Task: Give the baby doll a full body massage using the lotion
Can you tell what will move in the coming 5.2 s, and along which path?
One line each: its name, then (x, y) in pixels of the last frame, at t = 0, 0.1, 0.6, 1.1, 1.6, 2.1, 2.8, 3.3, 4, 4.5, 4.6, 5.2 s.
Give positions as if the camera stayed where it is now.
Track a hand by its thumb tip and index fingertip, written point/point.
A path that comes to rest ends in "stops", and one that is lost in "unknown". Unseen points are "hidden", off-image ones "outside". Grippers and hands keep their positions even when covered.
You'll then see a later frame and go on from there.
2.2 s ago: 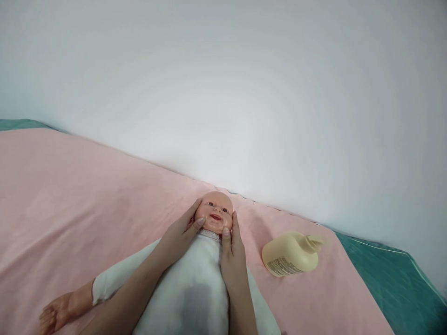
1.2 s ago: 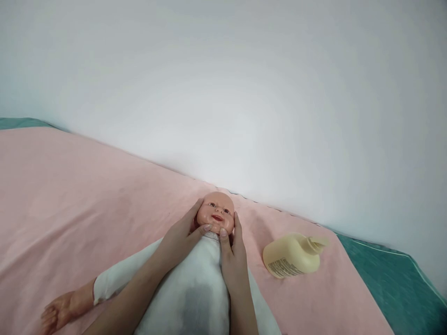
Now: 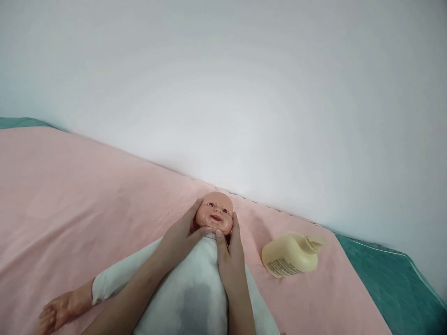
left hand: (208, 224)/(199, 198) (207, 222)/(199, 198) (201, 212)/(200, 198) (210, 226)/(199, 198) (203, 214)/(200, 198) (209, 223)/(199, 198) (204, 216)/(199, 198) (208, 218)/(199, 198) (207, 223)/(199, 198) (202, 214)/(199, 198) stops
right hand: (220, 226)/(235, 212) (223, 226)/(235, 212) (230, 224)/(235, 212) (218, 226)/(235, 211) (228, 224)/(235, 212) (217, 226)/(235, 212) (230, 224)/(235, 212) (221, 224)/(235, 212) (221, 226)/(235, 212) (229, 224)/(236, 212) (229, 224)/(236, 212) (232, 226)/(236, 213)

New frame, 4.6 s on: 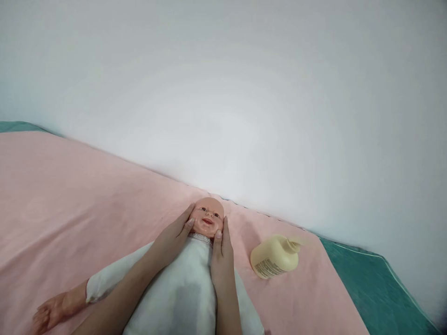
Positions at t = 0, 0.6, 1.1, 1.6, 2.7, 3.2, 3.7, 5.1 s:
left hand: (193, 217)/(193, 203) (194, 216)/(188, 201) (203, 226)/(202, 218) (293, 228)/(282, 247) (289, 243)/(280, 224) outside/(228, 316) outside/(202, 280) (186, 302)/(204, 271)
right hand: (220, 227)/(226, 216) (222, 229)/(227, 218) (245, 247)/(239, 230) (304, 276)/(313, 243) (289, 265)/(279, 233) (238, 283)/(194, 224) outside/(170, 282) (206, 295)/(210, 250)

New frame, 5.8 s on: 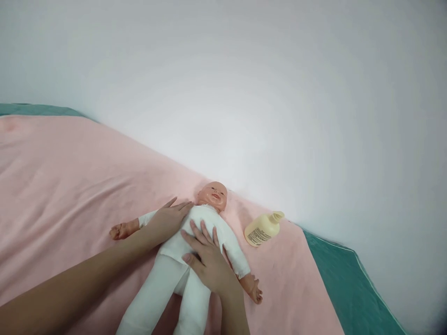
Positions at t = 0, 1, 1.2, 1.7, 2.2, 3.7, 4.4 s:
left hand: (183, 216)/(194, 208) (207, 263)/(219, 268) (205, 247)/(215, 240) (191, 215)/(198, 205) (184, 214)/(194, 207) (196, 220)/(203, 209) (181, 218)/(191, 208)
right hand: (184, 252)/(182, 228) (209, 262)/(225, 226) (209, 260)/(224, 226) (205, 258)/(219, 222) (194, 240)/(202, 216) (208, 261)/(225, 226) (185, 245)/(181, 227)

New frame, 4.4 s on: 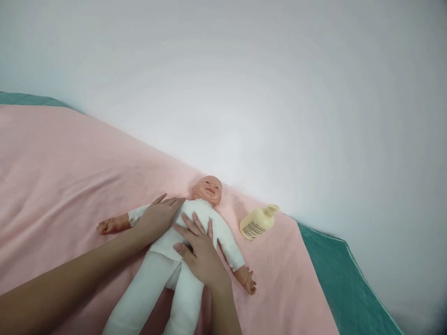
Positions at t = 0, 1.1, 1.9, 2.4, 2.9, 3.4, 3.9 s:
left hand: (175, 213)/(185, 203) (119, 223)/(113, 214) (136, 199)/(135, 181) (174, 245)/(182, 232) (177, 249)/(185, 238) (127, 197)/(125, 186) (122, 194)/(118, 189)
right hand: (177, 240)/(174, 222) (246, 287)/(242, 264) (259, 267)/(256, 250) (216, 255)/(208, 228) (205, 258)/(190, 235) (265, 266)/(261, 249) (264, 272)/(260, 260)

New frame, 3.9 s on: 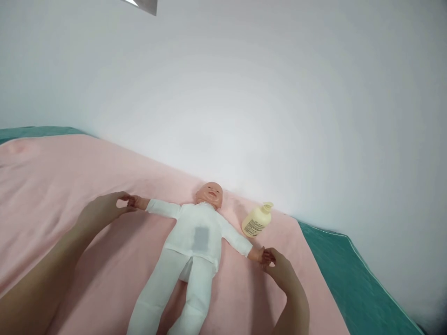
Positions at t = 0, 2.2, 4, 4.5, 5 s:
right hand: (265, 263)/(261, 254) (264, 261)/(260, 254) (263, 261)/(259, 256) (262, 257)/(259, 249) (229, 244)/(232, 226)

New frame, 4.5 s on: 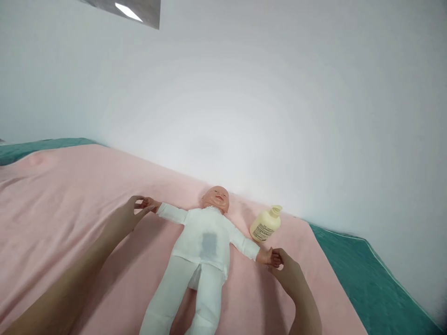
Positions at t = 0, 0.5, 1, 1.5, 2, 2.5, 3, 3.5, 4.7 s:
left hand: (155, 202)/(148, 198) (186, 232)/(186, 223) (197, 255)/(202, 257) (167, 212)/(164, 201) (144, 217)/(140, 218) (156, 201)/(153, 197) (187, 247)/(194, 240) (193, 259)/(199, 260) unknown
right hand: (273, 263)/(270, 255) (238, 250)/(240, 231) (213, 260)/(205, 247) (256, 251)/(255, 234) (269, 267)/(270, 264) (266, 244)/(269, 238) (229, 252)/(222, 238) (213, 261)/(201, 254) (274, 268)/(270, 261)

